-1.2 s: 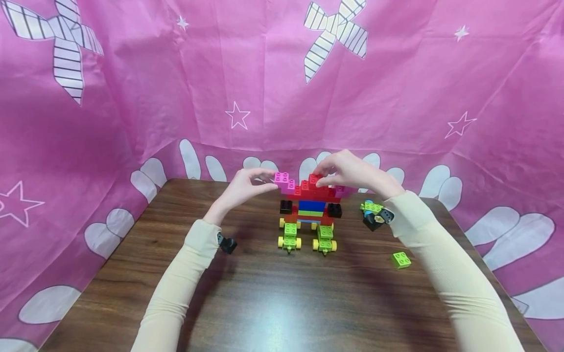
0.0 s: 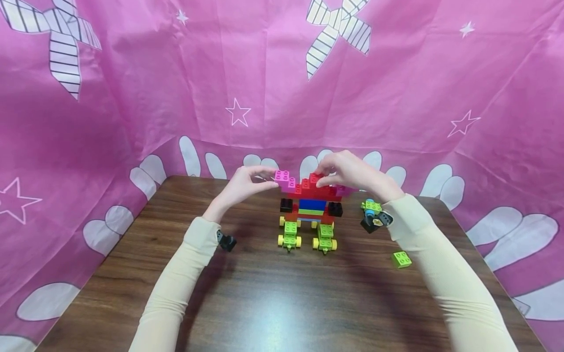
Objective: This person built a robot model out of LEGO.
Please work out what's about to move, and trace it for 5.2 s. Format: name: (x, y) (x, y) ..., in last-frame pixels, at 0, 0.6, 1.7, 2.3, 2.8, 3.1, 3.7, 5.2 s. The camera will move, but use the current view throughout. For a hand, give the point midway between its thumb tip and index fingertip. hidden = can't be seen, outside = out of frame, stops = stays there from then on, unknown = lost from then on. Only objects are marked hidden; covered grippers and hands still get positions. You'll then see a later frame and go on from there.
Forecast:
right hand: (323, 182) (323, 183) (328, 182) (335, 176) (361, 178) (382, 185) (398, 223) (407, 259)

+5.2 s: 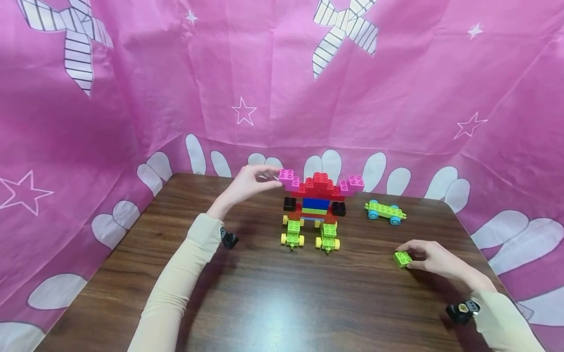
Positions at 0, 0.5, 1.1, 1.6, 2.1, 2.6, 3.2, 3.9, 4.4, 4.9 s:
small lime green brick: (403, 259) (399, 242) (399, 223) (399, 201) (389, 177) (374, 164) (349, 162) (329, 169) (323, 171) (322, 172)
right hand: (410, 260) (407, 245) (408, 224) (407, 204) (400, 179) (384, 166) (357, 164) (335, 170) (329, 172) (329, 174)

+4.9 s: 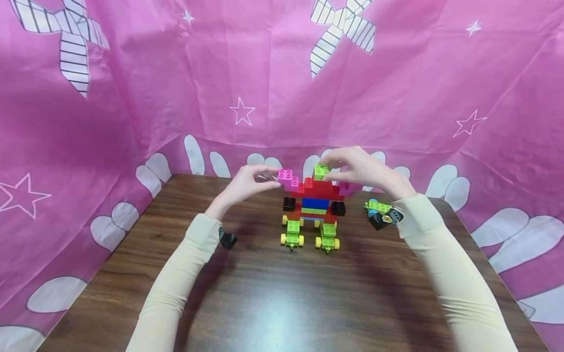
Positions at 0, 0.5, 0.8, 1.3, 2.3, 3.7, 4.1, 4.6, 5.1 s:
right hand: (328, 173) (328, 172) (328, 173) (328, 173) (328, 174) (339, 169) (364, 161) (385, 174) (387, 193)

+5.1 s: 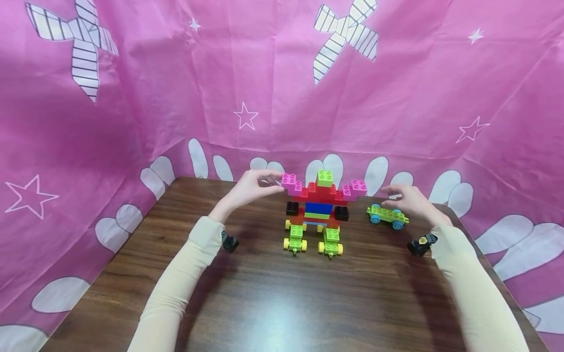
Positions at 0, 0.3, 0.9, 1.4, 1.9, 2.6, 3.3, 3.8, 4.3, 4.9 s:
green car base with blue wheels: (388, 216) (388, 216) (385, 215) (388, 216) (396, 214) (412, 194) (402, 170) (379, 157) (353, 152) (331, 161)
right hand: (389, 198) (392, 208) (391, 214) (394, 216) (403, 216) (420, 193) (412, 169) (391, 159) (363, 156) (335, 165)

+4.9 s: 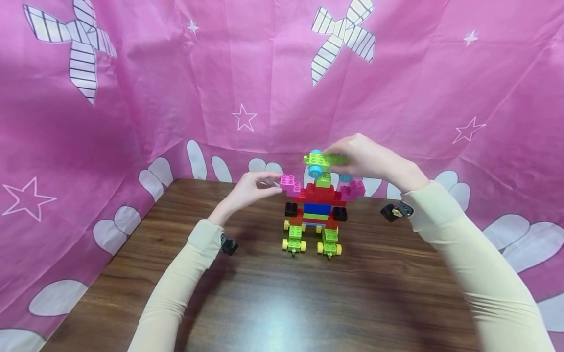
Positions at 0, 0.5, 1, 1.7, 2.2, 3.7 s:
green car base with blue wheels: (329, 161) (324, 168) (324, 171) stops

